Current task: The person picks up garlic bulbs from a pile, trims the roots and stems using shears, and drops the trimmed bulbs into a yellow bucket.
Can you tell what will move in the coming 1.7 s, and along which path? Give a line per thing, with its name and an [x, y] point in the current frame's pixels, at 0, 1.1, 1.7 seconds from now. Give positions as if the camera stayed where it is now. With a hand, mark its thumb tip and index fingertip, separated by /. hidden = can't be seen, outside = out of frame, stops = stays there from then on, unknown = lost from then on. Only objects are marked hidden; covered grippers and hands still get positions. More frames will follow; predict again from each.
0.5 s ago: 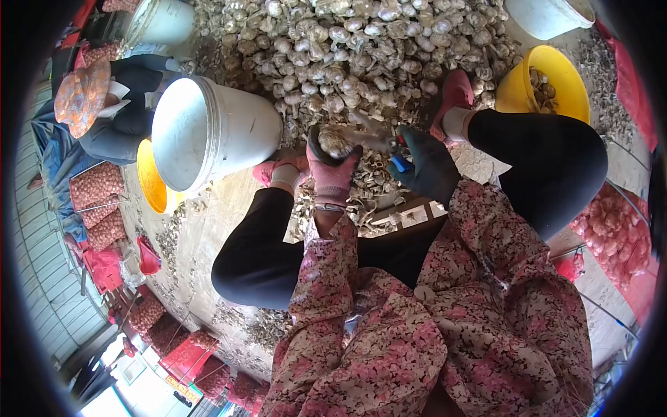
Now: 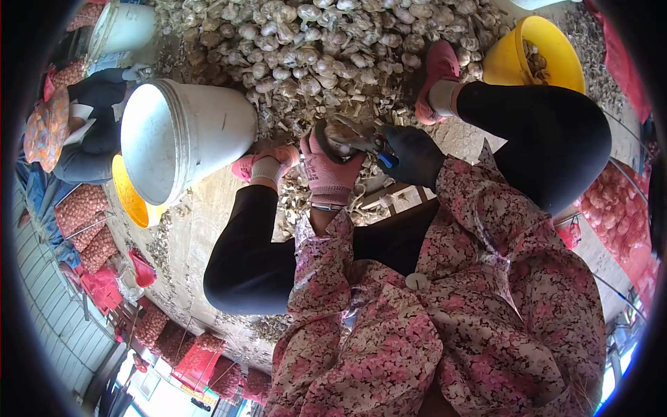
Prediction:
blue-handled shears: [373, 147] [388, 123] [374, 108]
left hand: [361, 152]/[322, 119] [285, 97]/[276, 93] [317, 101]/[315, 97]
right hand: [381, 160]/[386, 135] [379, 136]/[390, 143] [376, 126]/[387, 105]

